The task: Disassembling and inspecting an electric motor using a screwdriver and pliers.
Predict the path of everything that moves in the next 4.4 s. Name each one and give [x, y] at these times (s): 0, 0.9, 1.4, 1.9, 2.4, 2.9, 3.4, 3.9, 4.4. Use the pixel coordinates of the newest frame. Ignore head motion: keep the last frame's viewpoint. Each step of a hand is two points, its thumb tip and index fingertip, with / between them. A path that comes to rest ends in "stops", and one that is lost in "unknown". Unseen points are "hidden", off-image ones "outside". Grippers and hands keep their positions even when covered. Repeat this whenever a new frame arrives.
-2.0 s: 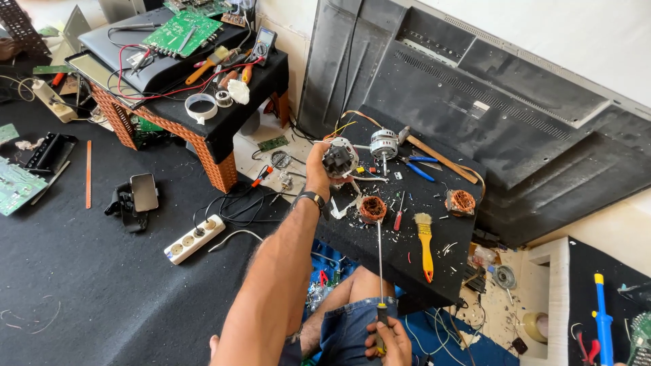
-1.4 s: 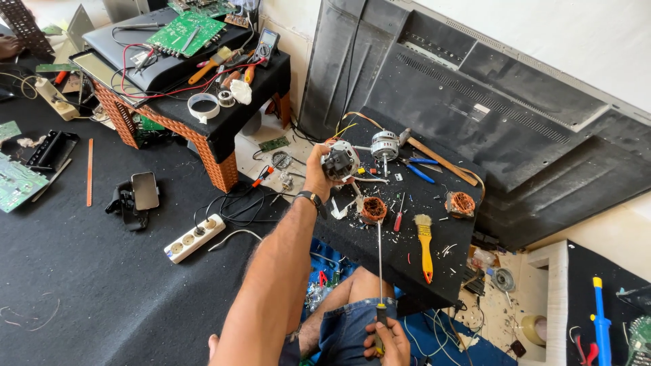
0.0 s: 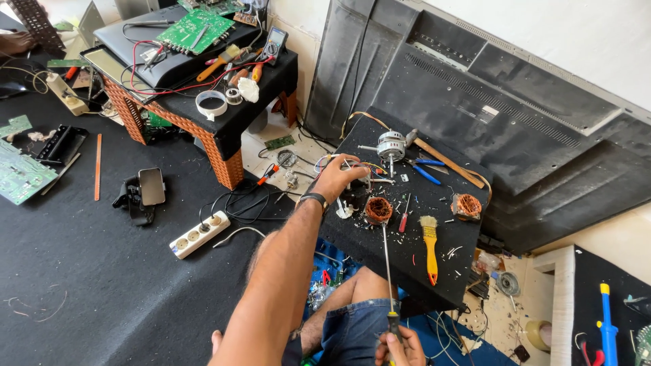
long screwdriver with yellow and black handle: [392, 301] [388, 282] [387, 281] [385, 280] [386, 280] [385, 280] [385, 280] [370, 281] [365, 282]
right hand: [392, 336]/[393, 328] [394, 315]/[391, 303] [393, 313]/[390, 302] [389, 313]/[389, 301] [390, 314]/[390, 302] [388, 314]/[390, 301] [398, 311]/[393, 295] [376, 313]/[373, 293] [363, 314]/[367, 284]

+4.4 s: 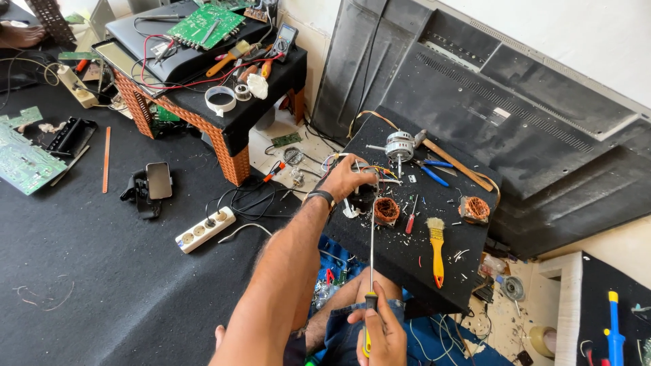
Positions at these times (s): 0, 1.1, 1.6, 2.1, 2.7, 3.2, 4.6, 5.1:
long screwdriver with yellow and black handle: [371, 284] [393, 281] [391, 284] [402, 282] [397, 279] [395, 281] [393, 277] [398, 277]
right hand: [369, 316]/[373, 286] [406, 301]/[400, 285] [394, 303]/[388, 286] [406, 310]/[409, 289] [414, 303]/[404, 281] [399, 312]/[404, 286] [398, 310]/[397, 281] [398, 311]/[407, 287]

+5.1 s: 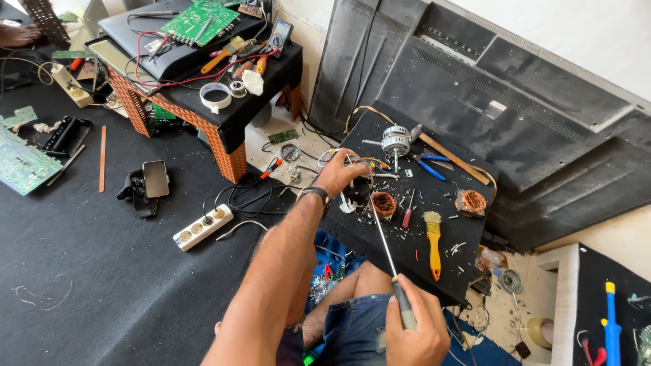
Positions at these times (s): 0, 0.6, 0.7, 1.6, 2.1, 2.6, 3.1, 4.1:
long screwdriver with yellow and black handle: [394, 270] [398, 276] [397, 275] [387, 276] [385, 276] [371, 276] [375, 276] [393, 273]
right hand: [393, 304]/[402, 280] [413, 304]/[408, 288] [412, 305]/[405, 288] [402, 304]/[396, 289] [399, 303]/[394, 289] [373, 301]/[378, 288] [368, 302]/[379, 288] [391, 309]/[389, 299]

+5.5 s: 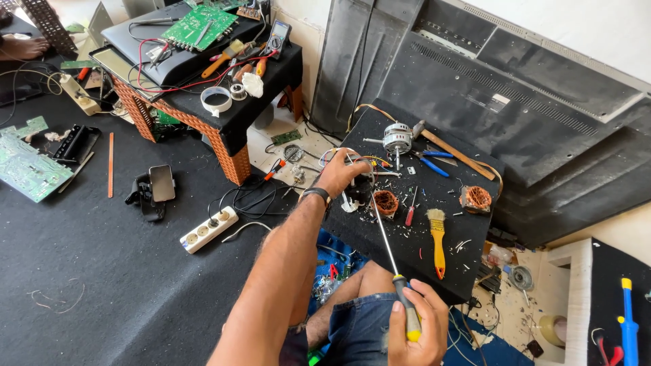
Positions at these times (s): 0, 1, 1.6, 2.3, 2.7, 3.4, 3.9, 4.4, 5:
long screwdriver with yellow and black handle: [396, 271] [402, 268] [407, 267] stops
right hand: [395, 308]/[404, 295] [405, 306]/[423, 290] [412, 304]/[430, 290] [413, 306]/[421, 293] [416, 309]/[419, 294] [405, 307]/[425, 289] [407, 305]/[425, 292] [409, 304]/[429, 293] [419, 303]/[433, 291]

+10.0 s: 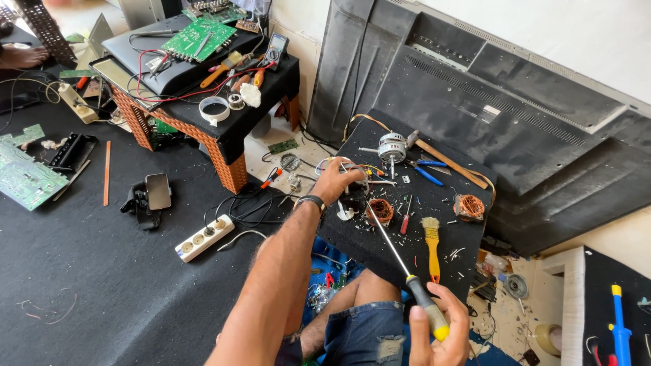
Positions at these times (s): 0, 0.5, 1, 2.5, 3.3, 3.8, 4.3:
long screwdriver with yellow and black handle: [409, 274] [414, 275] [449, 294] [363, 261] [352, 254] [348, 250] [361, 278]
black plastic motor gearbox: [354, 195] [355, 196] [355, 195] [355, 196] [357, 196] [357, 199] [372, 231]
right hand: [416, 312]/[435, 292] [423, 311]/[444, 295] [476, 296]/[496, 282] [369, 195]/[369, 201] [368, 198]/[367, 203] [371, 196]/[367, 202] [376, 231]/[383, 219]

